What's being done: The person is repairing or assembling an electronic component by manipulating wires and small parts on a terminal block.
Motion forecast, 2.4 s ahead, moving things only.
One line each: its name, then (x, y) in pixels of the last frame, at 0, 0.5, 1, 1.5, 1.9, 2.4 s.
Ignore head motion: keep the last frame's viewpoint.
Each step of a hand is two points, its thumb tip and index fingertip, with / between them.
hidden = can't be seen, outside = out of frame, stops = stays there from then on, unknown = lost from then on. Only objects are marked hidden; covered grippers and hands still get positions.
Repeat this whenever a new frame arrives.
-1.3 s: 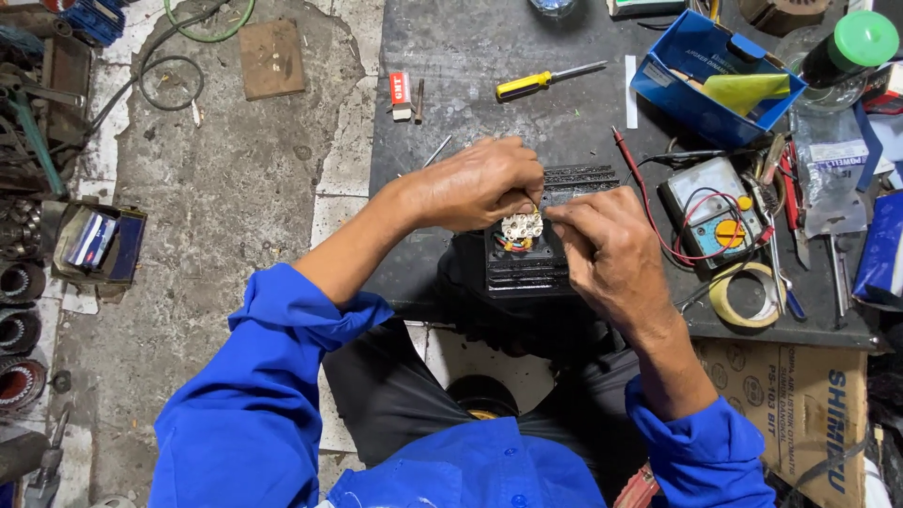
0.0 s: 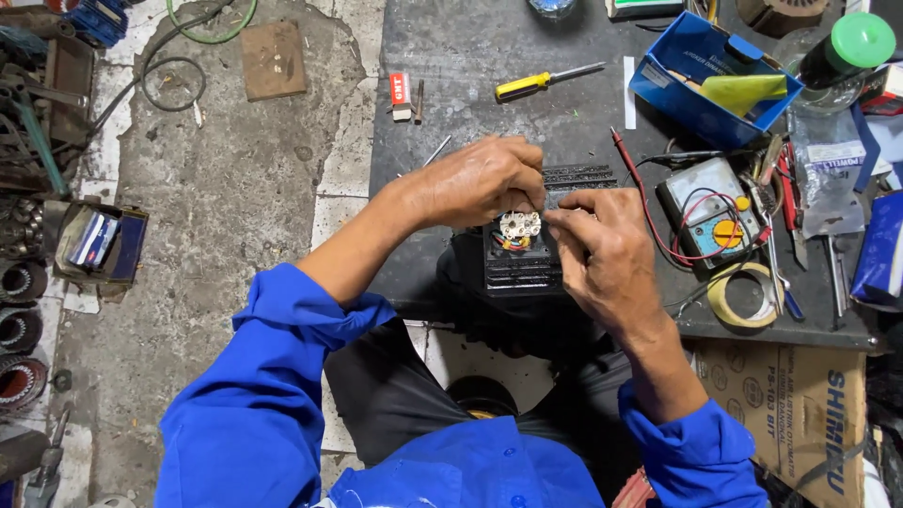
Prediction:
bundle of colored wires: (511, 241) (511, 241) (511, 241) (484, 223) (485, 230) (490, 232)
left hand: (532, 209)/(528, 216) (536, 206)/(532, 210) (486, 212)/(491, 209) (484, 231)/(496, 211) (482, 219)/(488, 214) (475, 213)/(470, 213)
right hand: (556, 223)/(544, 219) (555, 222)/(546, 217) (539, 245)/(533, 231) (474, 285)/(484, 249) (450, 293)/(466, 259) (453, 305)/(459, 274)

